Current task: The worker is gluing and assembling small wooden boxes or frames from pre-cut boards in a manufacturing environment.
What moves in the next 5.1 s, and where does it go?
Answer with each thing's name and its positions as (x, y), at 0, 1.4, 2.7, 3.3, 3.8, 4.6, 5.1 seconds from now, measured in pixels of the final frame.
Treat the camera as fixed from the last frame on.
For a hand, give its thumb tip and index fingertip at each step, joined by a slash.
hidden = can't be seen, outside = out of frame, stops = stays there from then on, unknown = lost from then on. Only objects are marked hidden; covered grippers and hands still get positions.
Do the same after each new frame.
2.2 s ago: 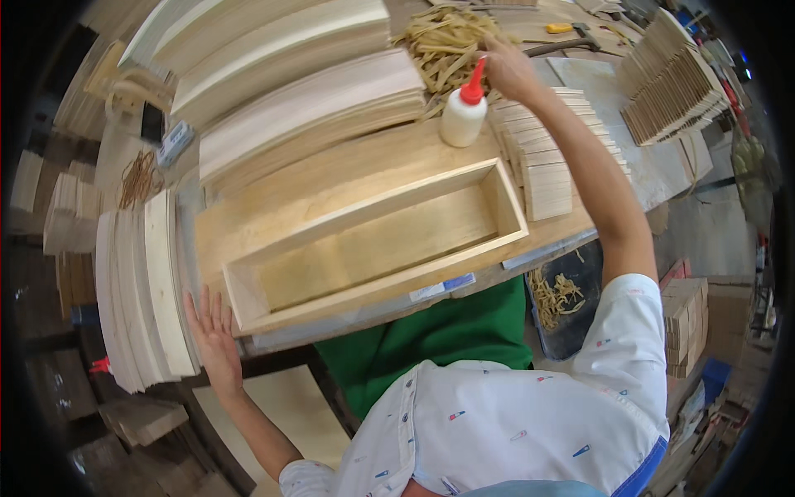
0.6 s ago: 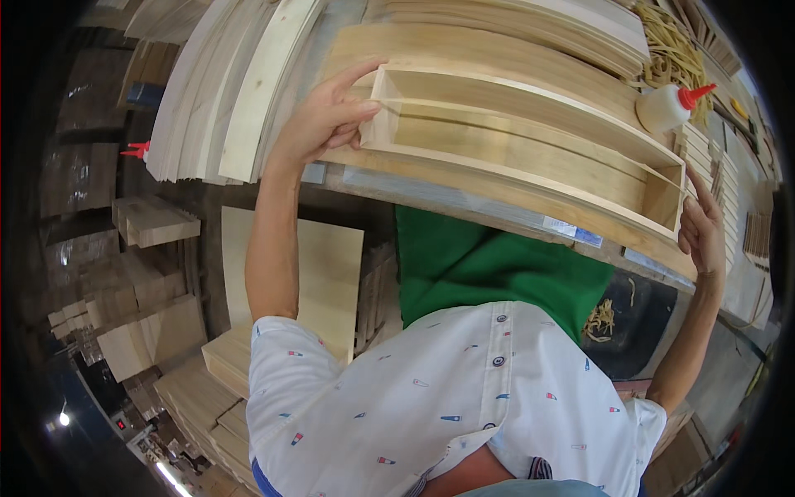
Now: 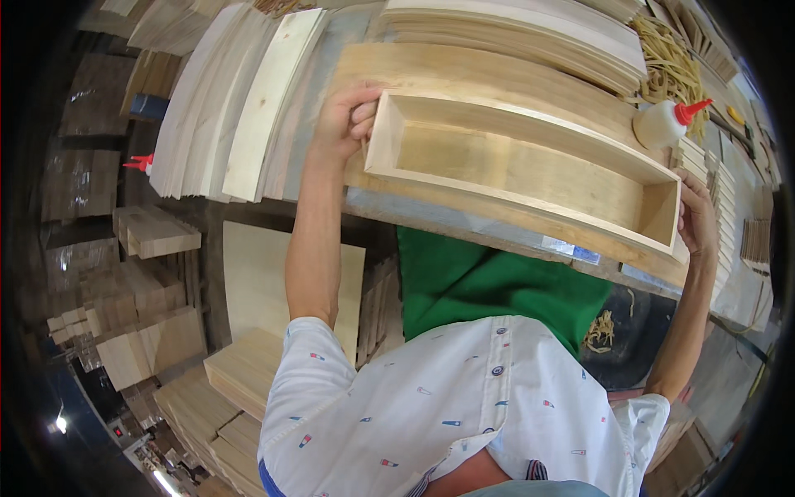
long open wooden box: (528, 162) (550, 179) (551, 180) (554, 179) (566, 181) (535, 171) (527, 164)
left hand: (371, 89)/(385, 87) (424, 153)/(415, 72) (638, 255)/(643, 240) (655, 249)/(643, 239) (524, 242)/(570, 136) (411, 190)/(449, 97) (386, 153)/(355, 117)
right hand: (678, 177)/(666, 171) (684, 190)/(674, 174) (670, 185)/(653, 172) (670, 178)/(655, 179) (653, 252)/(687, 168) (645, 247)/(648, 156) (664, 180)/(659, 153)

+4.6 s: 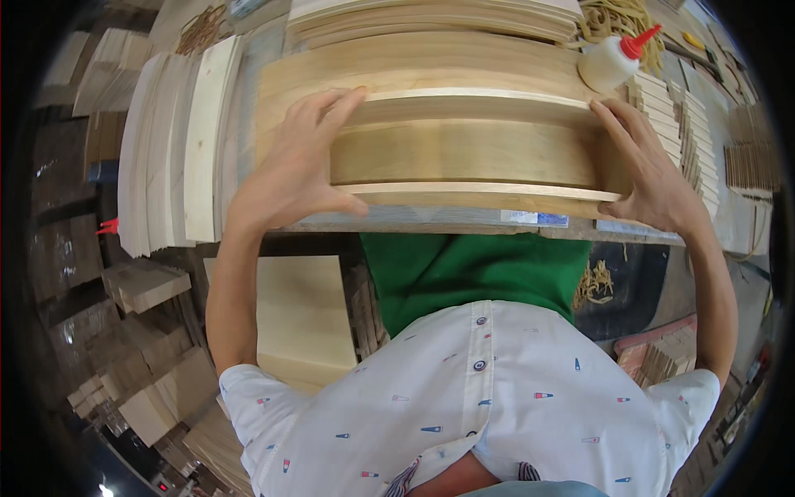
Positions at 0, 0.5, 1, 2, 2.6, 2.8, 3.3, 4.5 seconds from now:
long open wooden box: (472, 147) (466, 139) (462, 193) (252, 313) (261, 446) (261, 445) (241, 433) (241, 433)
left hand: (348, 197)/(360, 94) (314, 167)/(282, 137) (318, 234)/(298, 196) (260, 363)/(243, 348) (269, 452)/(261, 449) (269, 450)/(261, 446) (207, 429)/(195, 427) (304, 14)/(283, 8)
right hand: (615, 201)/(599, 102) (623, 124)/(613, 96) (641, 204)/(636, 174) (325, 311)/(311, 306) (368, 327)/(349, 317) (377, 325)/(356, 316) (409, 209)/(401, 181) outside

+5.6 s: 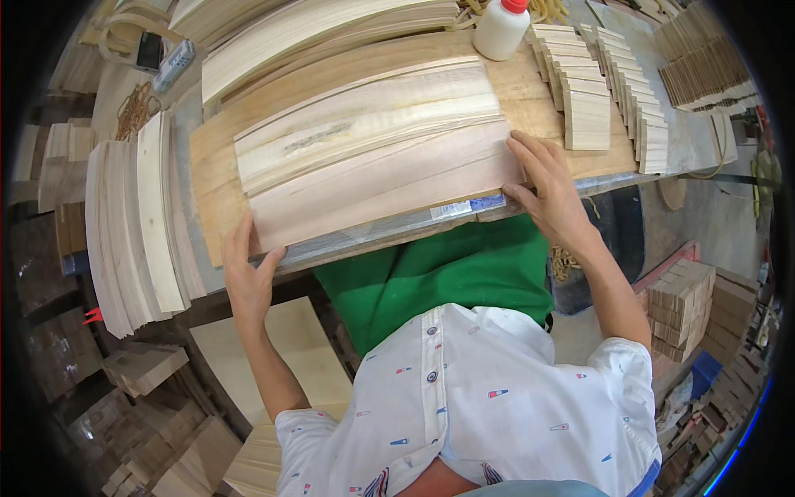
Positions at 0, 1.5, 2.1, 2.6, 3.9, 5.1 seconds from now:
white glue bottle with red nozzle: (502, 27) (462, 78) (457, 96) (342, 39) (299, 52) (560, 19)
left hand: (284, 259)/(247, 216) (444, 148)/(390, 78) (449, 166)/(399, 114) (339, 233)/(314, 160) (340, 234)/(315, 163) (319, 238)/(289, 161)
right hand: (512, 190)/(512, 141) (468, 110)/(451, 35) (499, 107)/(468, 75) (341, 40)/(340, 19) (289, 67)/(300, 28) (561, 25)/(564, 2)

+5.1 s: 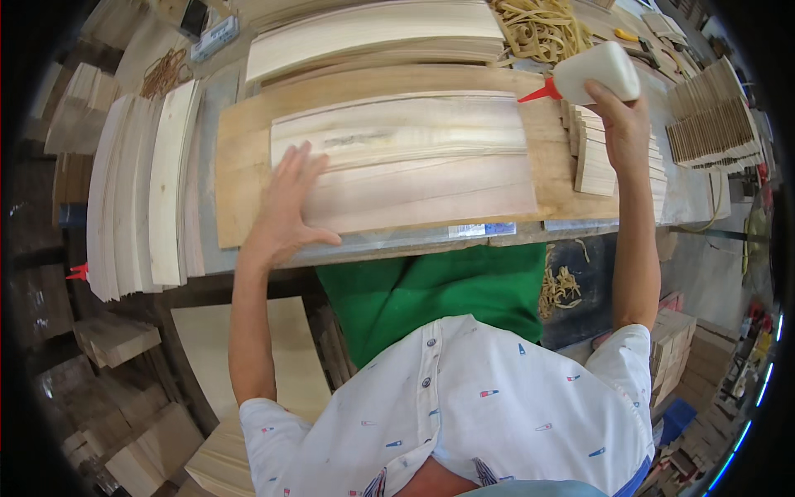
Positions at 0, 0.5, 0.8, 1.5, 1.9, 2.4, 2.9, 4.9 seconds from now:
white glue bottle with red nozzle: (591, 75) (349, 106) (314, 119) (434, 110) (570, 119) (622, 135) (596, 110) (612, 220)
left hand: (335, 237)/(321, 157) (307, 233)/(271, 156) (309, 232)/(271, 155) (302, 231)/(272, 155) (298, 234)/(268, 157) (327, 231)/(318, 147) (397, 231)/(410, 149) (394, 223)/(412, 144)
right hand: (593, 82)/(598, 60) (344, 121)/(356, 83) (305, 135)/(321, 92) (432, 128)/(443, 81) (571, 134)/(579, 94) (629, 142)/(625, 121) (601, 109)/(605, 106) (618, 226)/(626, 212)

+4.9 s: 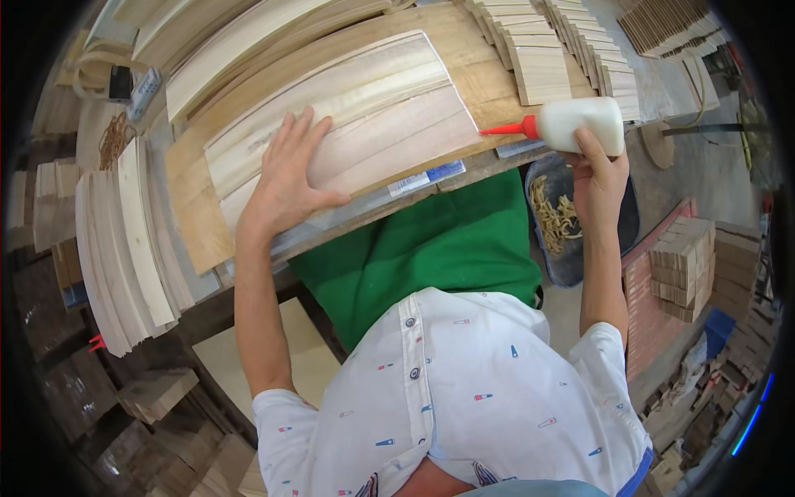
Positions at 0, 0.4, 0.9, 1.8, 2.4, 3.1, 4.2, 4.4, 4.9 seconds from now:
white glue bottle with red nozzle: (575, 125) (561, 71) (192, 165) (176, 152) (171, 106) outside outside stops
thin pale wooden panel with knots: (142, 234) (142, 234) (142, 234) (142, 234) (142, 234) (142, 234) (142, 234) (142, 234) (137, 217)
left hand: (337, 201)/(327, 119) (368, 194)/(339, 118) (373, 179)/(342, 112) (379, 179)/(346, 113) (376, 184)/(342, 115) (370, 193)/(338, 119) (356, 198)/(325, 123) (234, 180)/(194, 154) (160, 244)/(133, 251)
right hand: (582, 129)/(589, 113) (573, 74)/(561, 45) (188, 180)/(183, 147) (177, 168)/(156, 128) (169, 117)/(158, 77) outside (568, 66)/(559, 59) (588, 91)/(585, 109) (541, 92)/(537, 97)

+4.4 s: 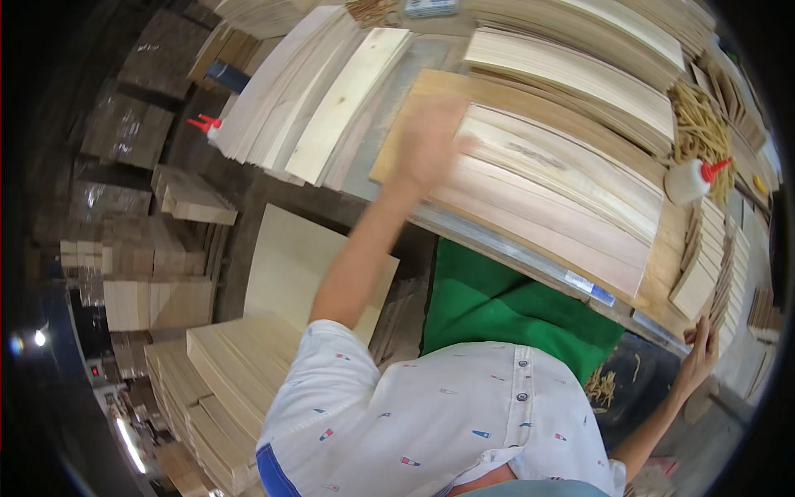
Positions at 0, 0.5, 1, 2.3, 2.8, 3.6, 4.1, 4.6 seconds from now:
thin pale wooden panel with knots: (342, 102) (351, 84) (574, 194) (563, 185) (590, 196) (580, 192) (578, 189) (585, 194)
small wooden end piece: (693, 290) (693, 290) (693, 290) (693, 290) (693, 290) (665, 277) (660, 271) (652, 268)
left hand: (476, 153)/(465, 103) (348, 122)/(317, 101) (480, 199)/(517, 159) (440, 145)/(443, 125) (558, 179)/(566, 168) (561, 183)/(570, 173) (558, 181)/(568, 169) (555, 201)/(577, 158)
right hand: (705, 321)/(694, 330) (687, 300)/(682, 300) (666, 247)/(674, 217) (662, 249)/(660, 248) (705, 290)/(724, 289) (667, 298)/(682, 287) (650, 291)/(669, 277) (688, 285)/(717, 285)

